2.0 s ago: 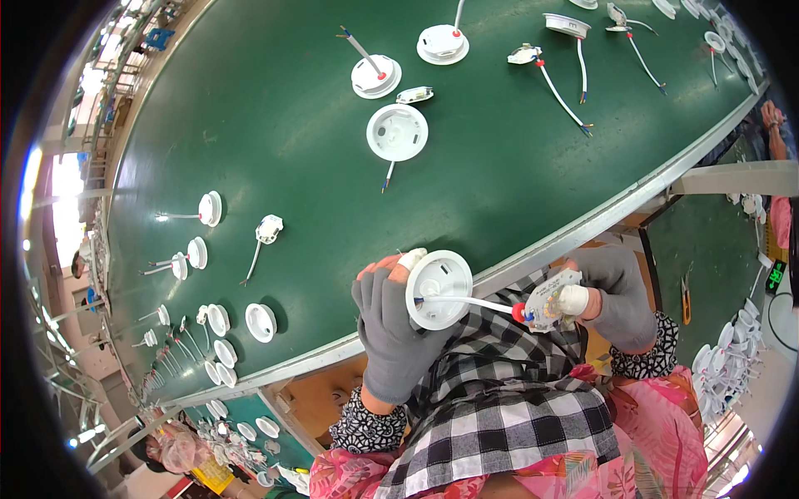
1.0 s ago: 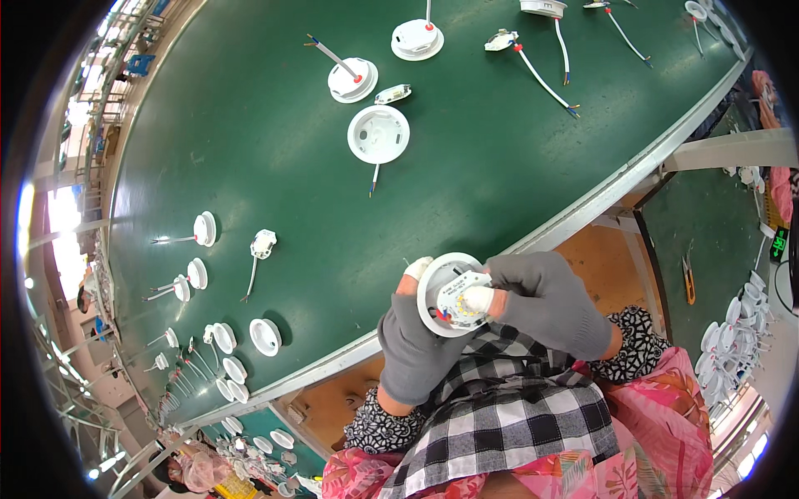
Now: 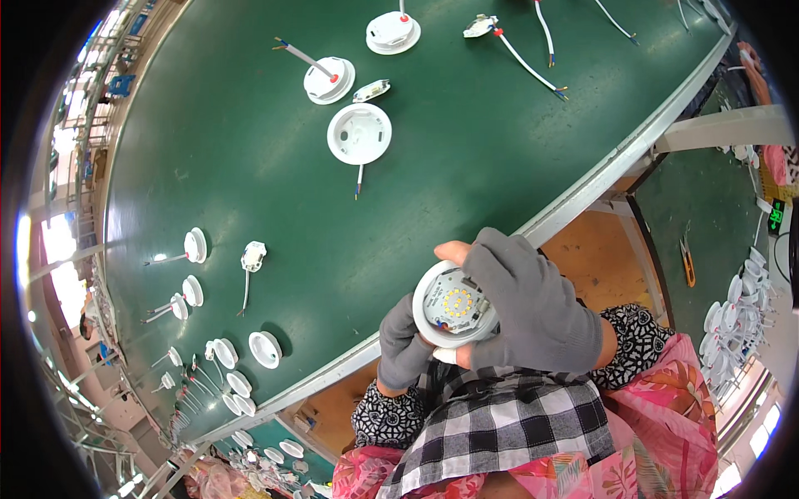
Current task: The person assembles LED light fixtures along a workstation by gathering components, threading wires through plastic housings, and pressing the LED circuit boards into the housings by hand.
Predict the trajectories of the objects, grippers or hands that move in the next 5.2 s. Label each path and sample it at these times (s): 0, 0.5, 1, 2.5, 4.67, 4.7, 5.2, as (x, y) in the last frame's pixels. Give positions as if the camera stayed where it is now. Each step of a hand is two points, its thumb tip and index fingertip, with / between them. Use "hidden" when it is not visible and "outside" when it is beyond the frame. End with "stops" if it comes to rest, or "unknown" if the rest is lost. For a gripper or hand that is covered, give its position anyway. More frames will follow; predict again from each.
white round plastic housing: (454, 304) (451, 313) (496, 360) (486, 394) (436, 374) (436, 375) (437, 389)
LED circuit board with white cable: (456, 303) (455, 311) (513, 362) hidden (435, 375) (435, 376) (438, 391)
left hand: (435, 330)/(439, 295) (431, 333)/(435, 304) (470, 379)/(480, 362) (456, 394)/(470, 387) (406, 370)/(428, 315) (406, 371)/(429, 317) (419, 374)/(439, 332)
right hand: (452, 359)/(451, 250) (458, 367)/(455, 257) (493, 393)/(463, 333) (499, 398)/(467, 362) (446, 364)/(457, 331) (445, 366)/(456, 332) (444, 378)/(455, 347)

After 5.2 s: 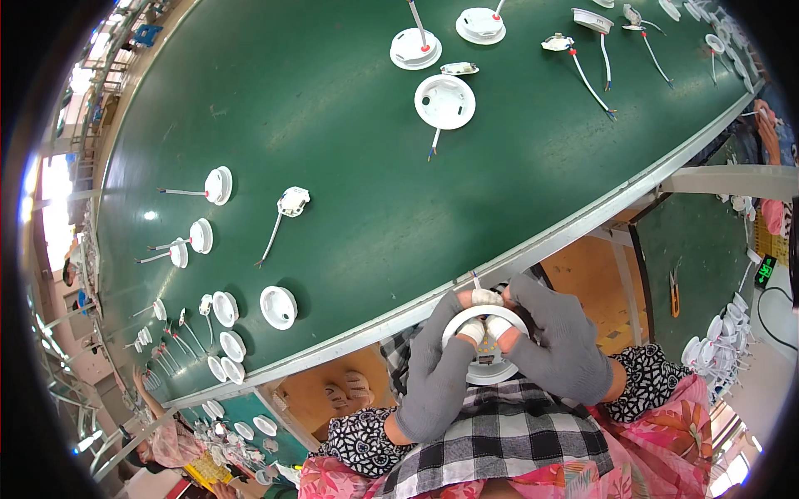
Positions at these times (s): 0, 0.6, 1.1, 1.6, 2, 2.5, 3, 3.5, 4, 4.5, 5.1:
white round plastic housing: (484, 346) (493, 353) (504, 359) (507, 365) (507, 367) (473, 342) (489, 353) (478, 333) stops
LED circuit board with white cable: (486, 348) (490, 351) (502, 359) (509, 369) (510, 372) (474, 341) (489, 353) (480, 331) (485, 336) (480, 333) (476, 332)
left hand: (470, 330)/(489, 295) (491, 371)/(495, 305) (498, 375)/(509, 315) (503, 366)/(509, 327) (504, 361)/(511, 333) (472, 345)/(471, 309) (473, 348)/(475, 308) (469, 332)/(470, 285) (485, 319)/(485, 290) (487, 310)/(487, 293) (481, 335)/(484, 297)
right hand: (498, 331)/(505, 308) (509, 337)/(512, 314) (504, 334)/(511, 326) (505, 342)/(518, 337) (508, 346)/(511, 332) (512, 347)/(509, 327) (497, 333)/(507, 328) (513, 320)/(490, 311) (513, 323)/(494, 314) (512, 317)/(497, 316) (515, 307)/(490, 312)

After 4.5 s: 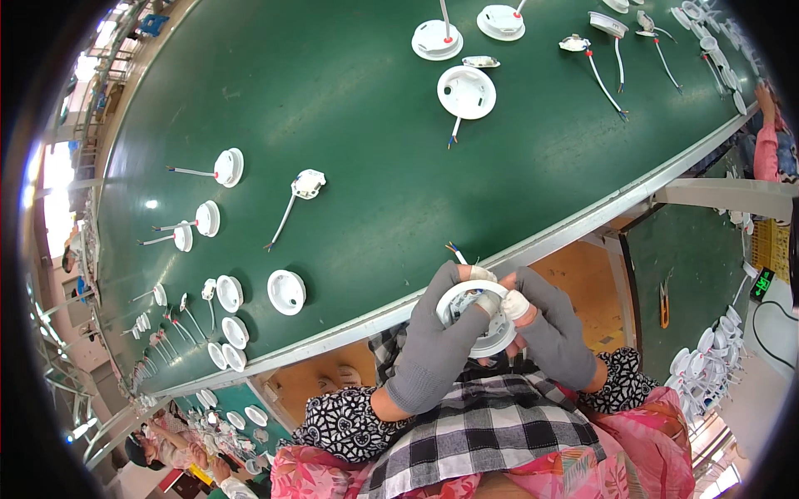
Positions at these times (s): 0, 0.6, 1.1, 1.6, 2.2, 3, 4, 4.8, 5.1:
white round plastic housing: (476, 319) (476, 324) (468, 332) (461, 325) (456, 326) (457, 344) (444, 339) (435, 348) (432, 350)
LED circuit board with white cable: (481, 319) (476, 319) (472, 330) (464, 326) (457, 330) (459, 348) (449, 339) (436, 343) (432, 346)
left hand: (488, 298)/(487, 284) (482, 321)/(485, 288) (469, 332)/(483, 291) (450, 332)/(466, 280) (442, 330)/(458, 285) (449, 335)/(455, 297) (443, 328)/(453, 303) (433, 351)/(446, 310) (431, 357)/(442, 305)
right hand: (511, 304)/(496, 305) (513, 297)/(490, 302) (487, 301)/(470, 312) (476, 316)/(476, 280) (474, 314)/(461, 285) (472, 334)/(456, 301) (473, 342)/(450, 295) (461, 342)/(450, 303) (461, 344)/(441, 306)

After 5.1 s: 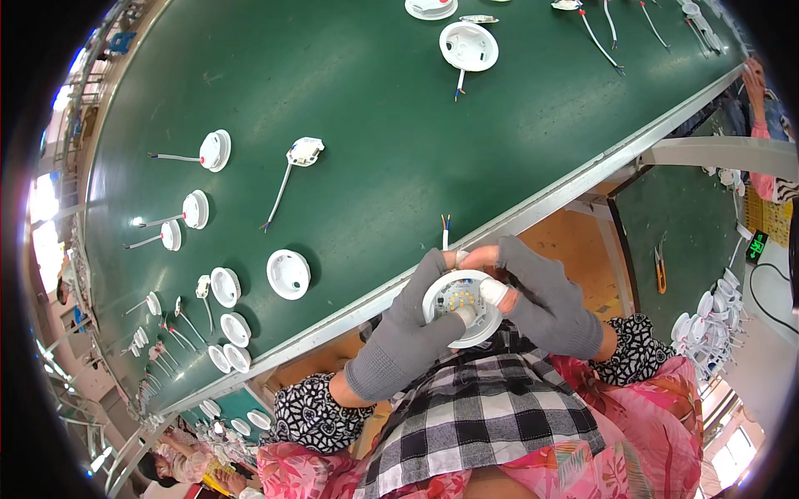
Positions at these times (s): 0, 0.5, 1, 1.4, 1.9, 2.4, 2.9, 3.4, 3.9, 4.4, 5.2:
white round plastic housing: (463, 308) (456, 309) (459, 313) (459, 317) (455, 317) (448, 318) (437, 316) (440, 311) (450, 316) (424, 314) (369, 49)
LED circuit board with white cable: (463, 303) (454, 306) (457, 308) (456, 315) (451, 311) (447, 311) (441, 312) (443, 307) (447, 311) (424, 298) hidden
left hand: (462, 316)/(464, 262) (456, 322)/(463, 270) (463, 320)/(468, 272) (464, 315)/(460, 272) (456, 319)/(465, 284) (449, 315)/(452, 276) (442, 306)/(444, 275) (435, 312)/(443, 269) (450, 315)/(453, 271) (426, 327)/(428, 287) (311, 249)/(280, 210)
right hand: (496, 294)/(469, 259) (482, 301)/(481, 274) (472, 303)/(485, 293) (470, 305)/(481, 291) (467, 304)/(462, 283) (470, 309)/(459, 284) (473, 324)/(458, 297) (471, 306)/(455, 286) (462, 305)/(460, 288) (439, 275)/(424, 282) (354, 7)/outside

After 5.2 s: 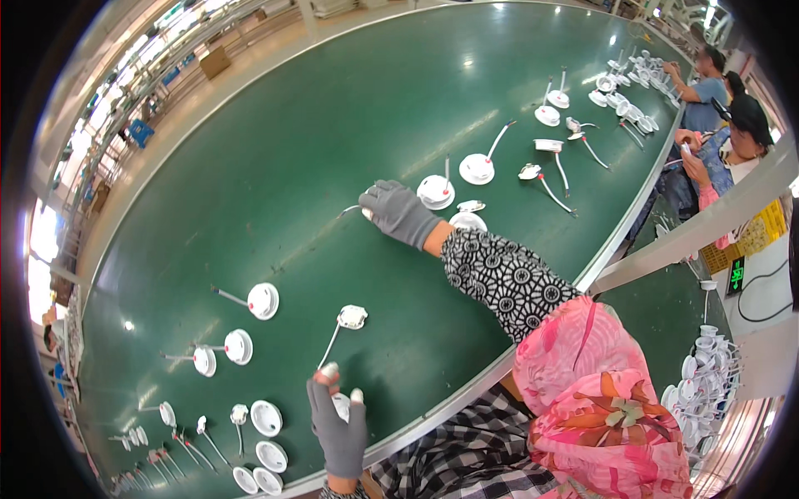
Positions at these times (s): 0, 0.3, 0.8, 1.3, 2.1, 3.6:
white round plastic housing: (385, 260) (372, 212) stops
white round plastic housing: (468, 225) (468, 225) (443, 300) (375, 395) stops
LED circuit board with white cable: (352, 317) (352, 317) (352, 317) (360, 321) (452, 417) (437, 435)
white round plastic housing: (341, 407) (341, 407) (307, 429) (288, 440) stops
left hand: (350, 397)/(326, 369) (334, 423)/(297, 397) (328, 430)/(287, 413) (331, 346)/(323, 340) (393, 456)/(390, 443) (423, 459)/(417, 448)
right hand: (365, 212)/(363, 203) (460, 218)/(468, 211) (458, 289)/(461, 289) (416, 377)/(415, 352) (456, 417)/(449, 408) (435, 430)/(428, 441)

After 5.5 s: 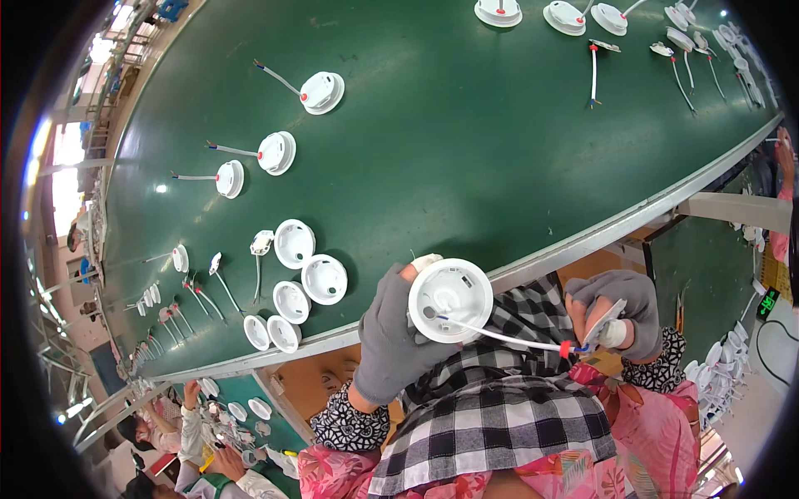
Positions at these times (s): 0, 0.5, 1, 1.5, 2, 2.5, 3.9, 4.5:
white round plastic housing: (451, 301) (468, 309) (461, 320) (452, 317) (458, 325) (457, 337) (515, 368) (516, 381)
LED circuit board with white cable: (604, 326) (510, 310) (478, 321) (469, 320) (471, 330) (473, 343) (508, 370) (511, 383)
left hand: (471, 329)/(435, 261) (480, 335)/(453, 273) (484, 353)/(449, 282) (480, 349)/(442, 282) (476, 360)/(435, 288) (438, 349)/(422, 319) (449, 390)/(451, 369) (467, 404)/(473, 390)
right hand: (604, 342)/(587, 336) (517, 324)/(505, 307) (503, 334)/(497, 313) (482, 336)/(487, 305) (466, 376)/(480, 274) (465, 385)/(490, 286) (504, 396)/(502, 351) (492, 410)/(498, 363)

